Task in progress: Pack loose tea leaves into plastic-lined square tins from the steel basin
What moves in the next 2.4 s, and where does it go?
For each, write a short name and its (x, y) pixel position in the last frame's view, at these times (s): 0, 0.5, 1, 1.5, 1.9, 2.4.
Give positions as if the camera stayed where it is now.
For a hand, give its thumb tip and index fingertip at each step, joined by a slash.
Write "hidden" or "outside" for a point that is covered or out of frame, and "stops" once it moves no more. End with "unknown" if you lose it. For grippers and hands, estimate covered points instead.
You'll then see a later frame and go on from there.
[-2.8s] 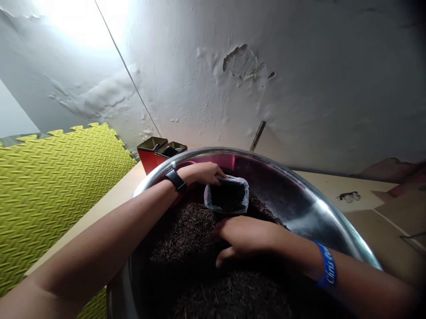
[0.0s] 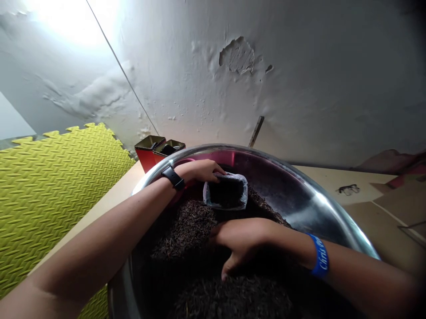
plastic-lined square red tin: (226, 192) (226, 191) (226, 191) (217, 173) (218, 178) (217, 173)
left hand: (217, 181)/(228, 175) (218, 182)/(228, 176) (218, 182)/(228, 176) (206, 155)/(209, 156) (205, 159)/(206, 159) (209, 156)/(207, 160)
right hand: (225, 281)/(213, 255) (216, 229)/(210, 229) (207, 228)/(209, 226) (235, 167)/(236, 153) (238, 163)/(234, 155) (236, 173)/(234, 158)

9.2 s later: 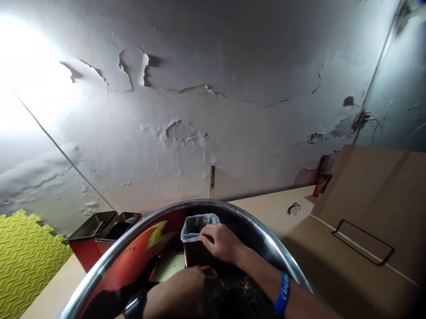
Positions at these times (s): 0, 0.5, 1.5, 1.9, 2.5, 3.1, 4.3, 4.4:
plastic-lined square red tin: (200, 240) (202, 243) (200, 252) (199, 253) (200, 249) (200, 243) (199, 248) (199, 247)
right hand: (200, 237)/(199, 241) (213, 224)/(214, 213) (214, 236)/(206, 227) (209, 234)/(205, 227) (209, 232)/(206, 227) (208, 230)/(207, 215) (209, 230)/(207, 227) (208, 230)/(207, 227)

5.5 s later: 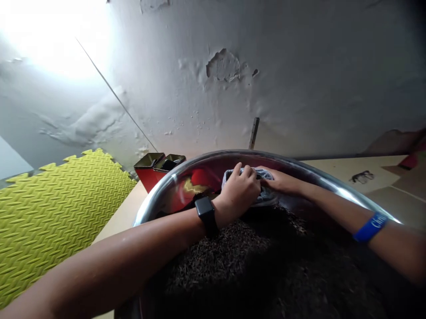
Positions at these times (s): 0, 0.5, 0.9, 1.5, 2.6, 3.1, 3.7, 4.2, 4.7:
left hand: (256, 183)/(253, 181) (255, 183)/(254, 179) (245, 204)/(245, 189) unknown
right hand: (255, 181)/(250, 173) (260, 173)/(249, 158) (241, 212)/(207, 200) (213, 222)/(195, 206) (261, 173)/(253, 164) (261, 174)/(252, 166) (261, 175)/(250, 168) (257, 175)/(250, 171) (254, 177)/(250, 172)

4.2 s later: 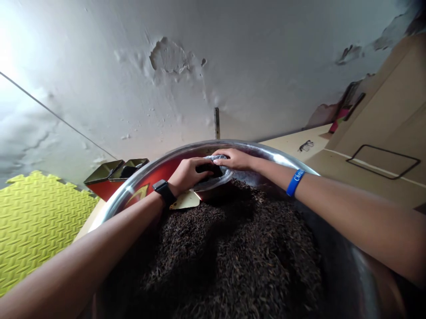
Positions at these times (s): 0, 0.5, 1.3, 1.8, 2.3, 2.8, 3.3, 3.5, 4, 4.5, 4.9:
right hand: (214, 163)/(210, 160) (212, 165)/(210, 161) (213, 164)/(213, 163) (213, 163)/(212, 163) (214, 163)/(213, 164) (214, 161)/(214, 161) (216, 158)/(215, 158) (217, 157)/(215, 157) (219, 154)/(218, 154) (219, 155)/(218, 155) (216, 157)/(216, 157)

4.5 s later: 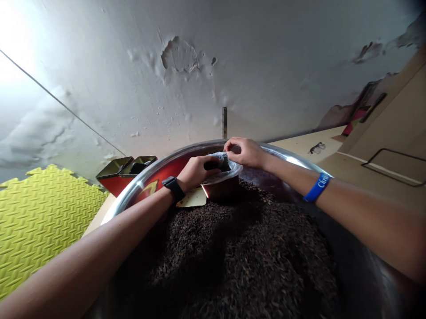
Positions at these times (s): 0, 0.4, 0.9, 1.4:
right hand: (229, 154)/(227, 154) (226, 156)/(225, 156) (222, 161)/(222, 161) (222, 162)/(221, 162)

